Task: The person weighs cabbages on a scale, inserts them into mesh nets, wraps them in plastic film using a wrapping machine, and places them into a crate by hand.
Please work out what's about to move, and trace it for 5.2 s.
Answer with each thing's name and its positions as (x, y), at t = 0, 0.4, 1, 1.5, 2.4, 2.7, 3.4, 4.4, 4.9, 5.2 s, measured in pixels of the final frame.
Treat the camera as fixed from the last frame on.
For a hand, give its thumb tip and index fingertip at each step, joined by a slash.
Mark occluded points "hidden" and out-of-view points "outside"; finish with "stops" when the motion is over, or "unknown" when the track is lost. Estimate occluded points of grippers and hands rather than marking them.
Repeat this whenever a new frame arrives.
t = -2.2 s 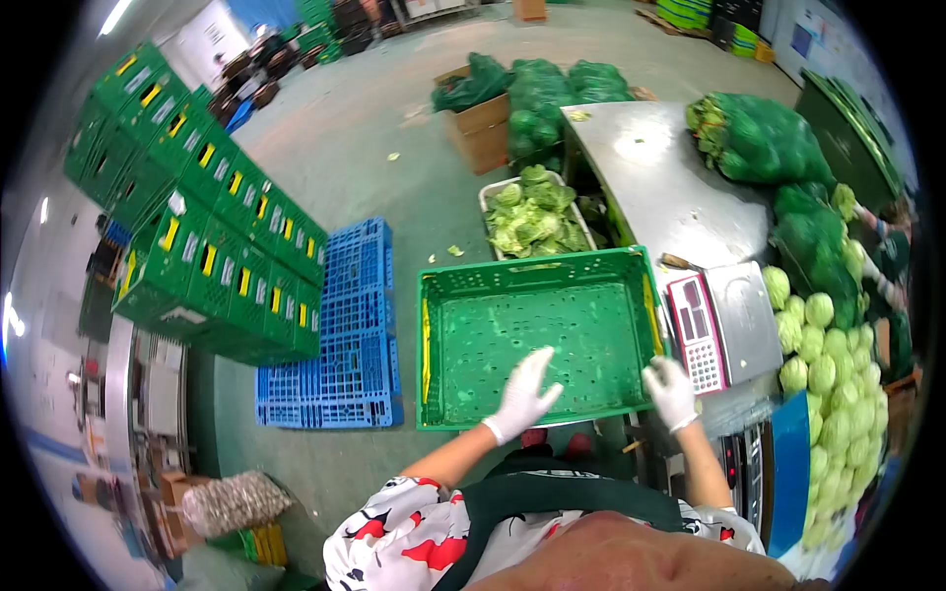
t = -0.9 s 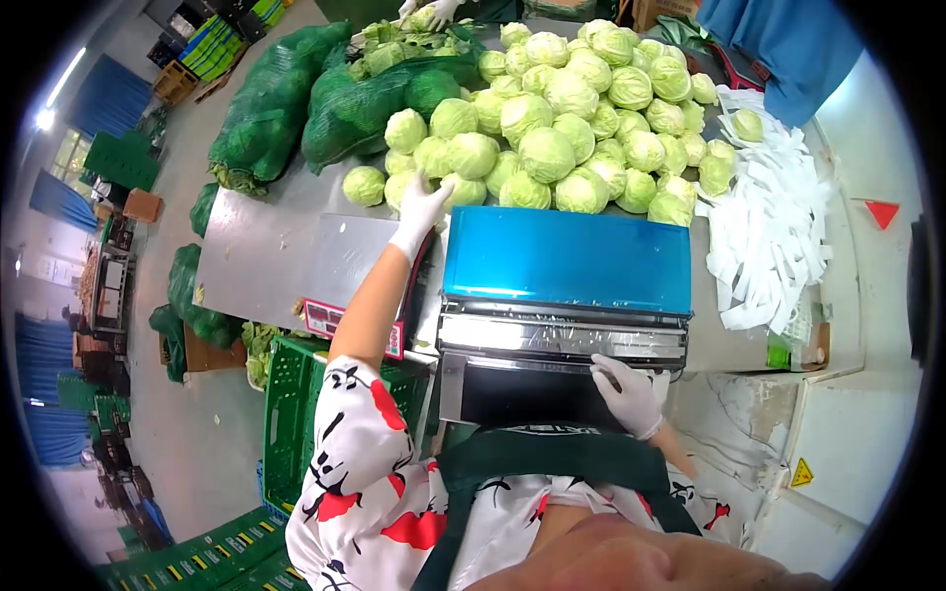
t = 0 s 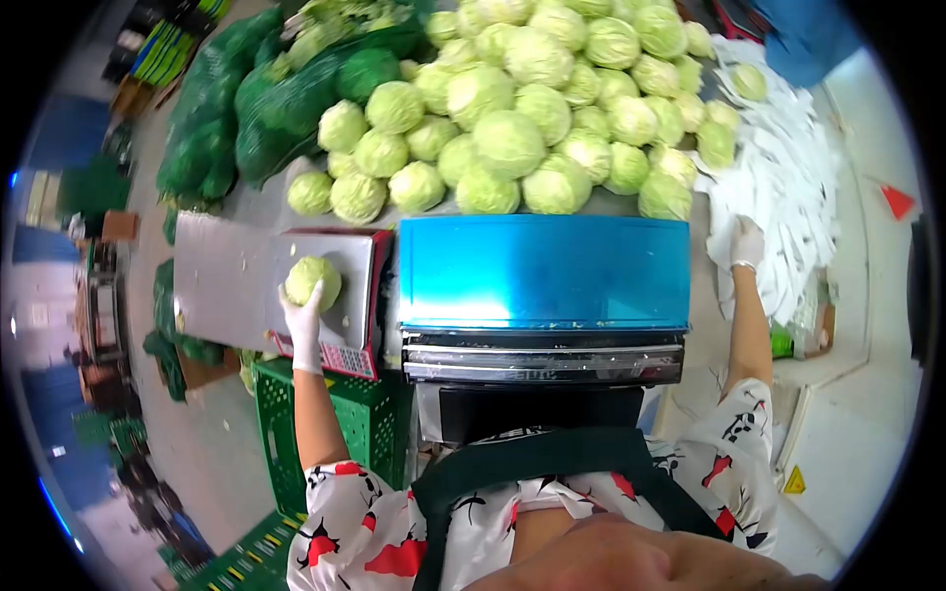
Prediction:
pale green cabbage: (313, 282) (307, 290) (316, 309) (332, 300) (546, 268) (565, 266) (596, 282) (574, 271) (576, 277) (587, 263)
pale green cabbage: (417, 186) (417, 186) (417, 186) (417, 186) (418, 186) (388, 189) (310, 289) (494, 271) (500, 268) (509, 258)
white foam mesh net: hidden hidden hidden (587, 355) (558, 379) (564, 380) (588, 410) (619, 383) (617, 393) (607, 417)
left hand: (318, 282)/(281, 282) (317, 289)/(268, 296) (259, 341)/(230, 343) (338, 312)/(306, 285) (416, 169)/(413, 185) (356, 185)/(379, 180) (320, 306)/(259, 300) (505, 324)/(448, 259) (497, 319)/(451, 257) (532, 400)/(513, 339)
right hand: (737, 222)/(739, 215) (740, 221)/(741, 210) (880, 216)/(876, 203) (555, 235)/(549, 191) (572, 251)/(539, 240) (594, 238)/(543, 234) (616, 281)/(576, 274) (555, 313)/(606, 256) (573, 315)/(618, 270) (644, 334)/(632, 314)

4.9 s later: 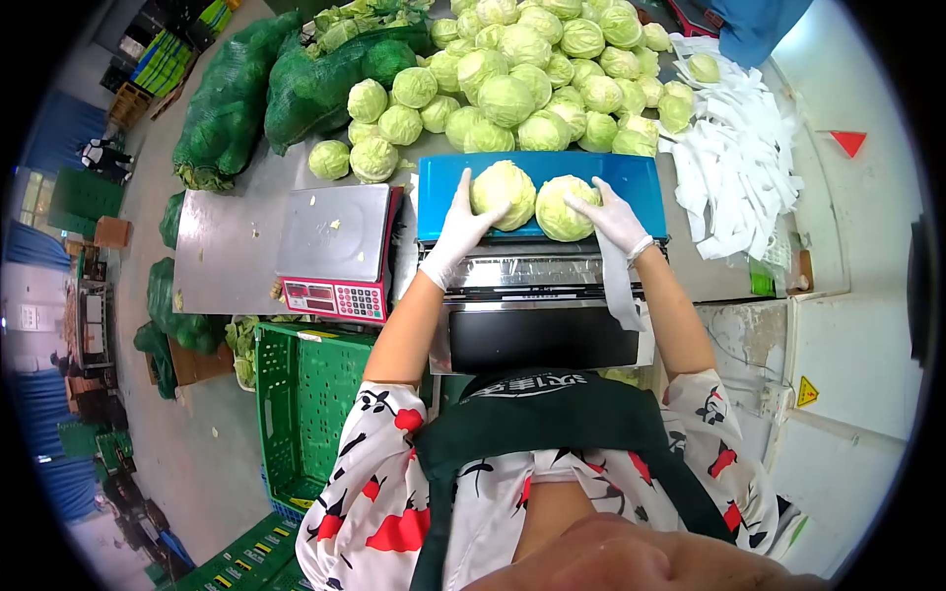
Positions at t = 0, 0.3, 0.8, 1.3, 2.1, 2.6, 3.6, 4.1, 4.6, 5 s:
pale green cabbage: (566, 208) (574, 197) (574, 197) (574, 197) (574, 197) (574, 197) (574, 197) (587, 199) (598, 278) (597, 261)
pale green cabbage: (503, 195) (509, 188) (509, 188) (509, 188) (509, 188) (509, 188) (509, 188) (526, 181) (561, 199) (546, 200)
white foam mesh net: (616, 281) (613, 263) (642, 268) (632, 283) (555, 322) (526, 299) (551, 181) (563, 175) (584, 208) (571, 209)
left hand: (508, 205)/(466, 171) (547, 235)/(526, 195) (510, 221)/(539, 209) (532, 273)/(537, 242) (535, 329)/(559, 326) (469, 293)/(476, 277) (499, 148)/(503, 159) (502, 161)/(527, 152) (565, 214)/(550, 155) (543, 216)/(524, 159)
right hand: (568, 200)/(599, 181) (622, 170)/(612, 170) (589, 178)/(577, 166) (554, 219)/(565, 181) (636, 276)/(604, 265) (588, 287)/(598, 296) (598, 155)/(597, 163) (604, 169)/(593, 155) (635, 242)/(650, 217) (607, 250)/(650, 199)

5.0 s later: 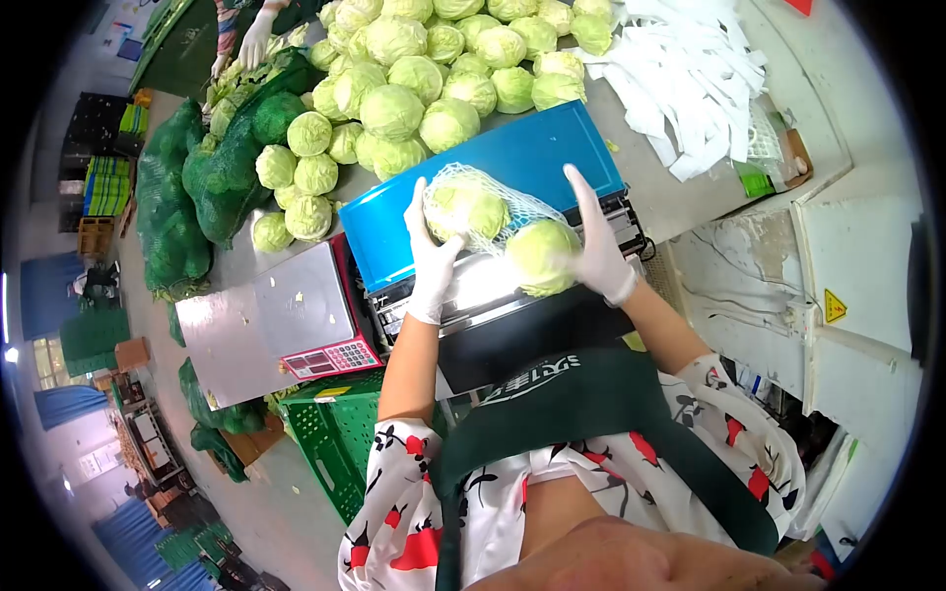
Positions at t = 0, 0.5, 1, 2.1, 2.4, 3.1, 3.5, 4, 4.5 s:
pale green cabbage: (542, 257) (519, 187) (512, 185) (503, 182) (503, 182) (503, 182) (488, 169) (562, 333) (567, 332)
pale green cabbage: (466, 210) (459, 224) (444, 213) (430, 220) (430, 220) (430, 220) (421, 204) (484, 357) (496, 356)
white foam mesh net: (495, 210) (486, 220) (475, 195) (465, 203) (465, 203) (465, 203) (456, 188) (526, 343) (536, 343)
clear plastic film: hidden hidden hidden hidden (500, 273) (476, 217) (474, 198) (534, 329) (541, 334)
left hand: (464, 235)/(420, 182) (480, 254)/(413, 210) (471, 238)/(407, 195) (377, 275)/(349, 257) (402, 312)/(353, 299) (375, 288)/(330, 241) (431, 235)/(387, 182) (457, 353)/(471, 342) (480, 384)/(475, 360)
right hand: (540, 254)/(575, 171) (505, 212)/(533, 137) (497, 181)/(518, 143) (550, 158)/(557, 136) (565, 235)/(596, 214) (589, 178)/(578, 139) (490, 193)/(491, 132) (556, 306)/(538, 314) (595, 335)/(584, 328)

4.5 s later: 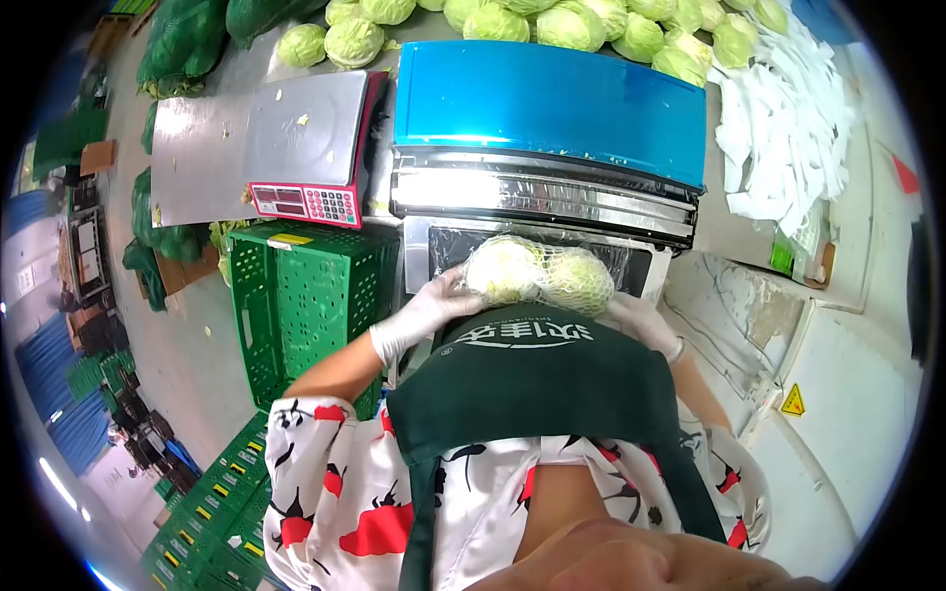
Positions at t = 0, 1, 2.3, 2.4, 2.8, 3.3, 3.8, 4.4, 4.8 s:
pale green cabbage: (578, 282) (592, 310) (340, 267) stops
pale green cabbage: (504, 272) (504, 327) hidden hidden hidden hidden (317, 262) stops
pale green cabbage: (353, 41) (353, 41) (353, 41) (353, 41) (352, 43) (334, 17) (550, 76) (535, 106) (535, 106)
white foam mesh net: (541, 276) (547, 318) (328, 265) stops
white foam mesh net: hidden hidden hidden hidden hidden hidden (783, 85) (650, 188) (585, 243)
clear plastic film: (541, 269) (555, 313) (328, 265) stops
left hand: (478, 294)/(476, 265) (441, 291)/(490, 276) (277, 214)/(247, 216) (293, 133)/(254, 126) (370, 36)/(327, 28) (327, 16)/(318, 3) (573, 118)/(550, 34) (531, 172)/(553, 167) (532, 265)/(560, 253)
right hand: (609, 300)/(596, 287) (601, 260)/(536, 266) (488, 225)/(491, 203) (513, 201)/(512, 184) (611, 161)/(611, 141) (733, 84)/(758, 79) (851, 103)/(856, 94) (639, 139)/(621, 120) (708, 226)/(658, 213)

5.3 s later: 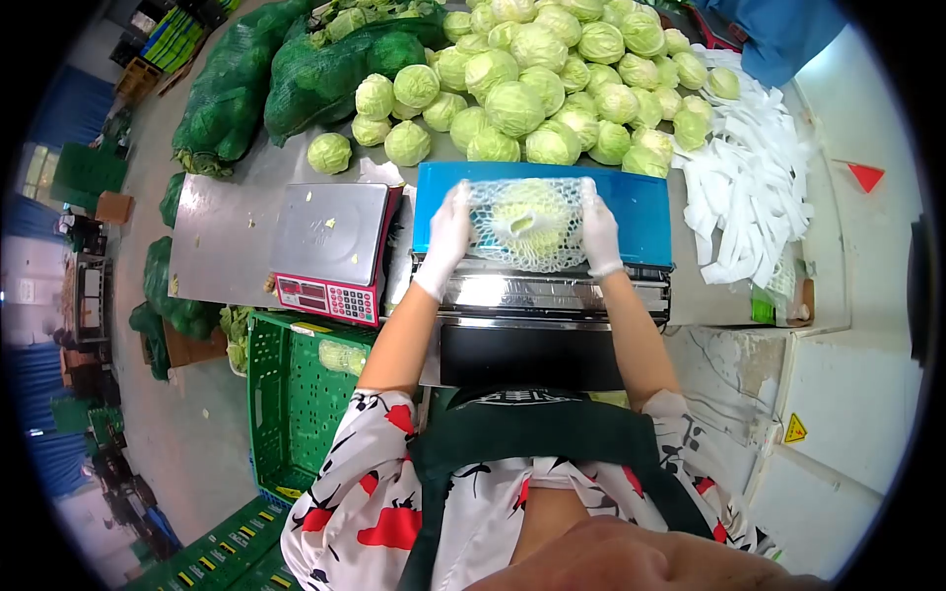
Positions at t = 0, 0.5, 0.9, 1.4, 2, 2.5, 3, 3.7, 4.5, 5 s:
pale green cabbage: (529, 219) (546, 231) (565, 201) (552, 222) (545, 220) (545, 220) (545, 220) (552, 388) (537, 387) (538, 412)
white foam mesh net: (525, 225) (542, 224) (561, 202) (552, 217) (545, 216) (545, 216) (545, 216) (553, 388) (537, 387) (539, 412)
clear plastic film: hidden hidden hidden hidden hidden (525, 285) (545, 219) (541, 364) (531, 388) (541, 408)
left hand: (468, 193)/(471, 194) (502, 185)/(533, 180) (496, 183)/(464, 135) (544, 194)/(533, 185) (469, 279)/(436, 242) (459, 291)/(446, 266) (503, 255)/(476, 156) (530, 381)/(533, 366) (464, 379)/(478, 376) (514, 352)/(519, 327)
right hand: (586, 187)/(574, 200) (556, 169)/(545, 161) (578, 217)/(591, 196) (572, 195)/(569, 180) (605, 276)/(637, 270) (603, 288)/(605, 277) (602, 249)/(616, 170) (580, 374)/(559, 364) (592, 399)/(593, 403) (514, 389)/(498, 374)

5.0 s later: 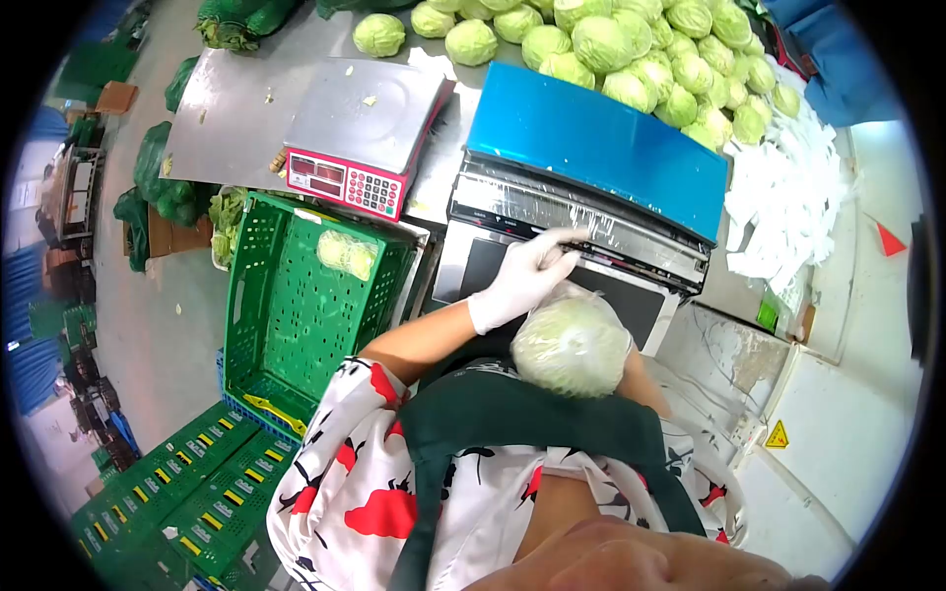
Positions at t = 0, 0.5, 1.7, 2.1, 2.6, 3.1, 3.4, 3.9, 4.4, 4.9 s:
pale green cabbage: (571, 347) (450, 289) (327, 295) stops
green cabbage: outside outside (439, 72) (381, 111) (371, 140) (374, 155) (382, 166) (387, 149) (358, 114) (348, 124)
white foam mesh net: (571, 347) (450, 289) (327, 295) stops
clear plastic film: (571, 344) (451, 289) (327, 295) stops
outer cabbage leaf: hidden hidden hidden hidden hidden hidden (378, 143) (566, 143) hidden hidden
left hand: (574, 273)/(584, 247) (414, 245)/(451, 244) (414, 83)/(409, 70) (347, 116)/(374, 92) (336, 153)/(358, 122) (338, 160)/(368, 141) (353, 167)/(382, 149) (409, 177)/(353, 121) (380, 122)/(329, 106) (377, 141)/(297, 131)
right hand: (562, 314)/(544, 295) (534, 207)/(538, 165) (421, 84)/outside (397, 102)/(384, 52) (390, 99)/(378, 84) (355, 148)/(353, 94) (370, 140)/(374, 126) (577, 127)/(578, 137) (591, 112)/(590, 104) (440, 4)/outside

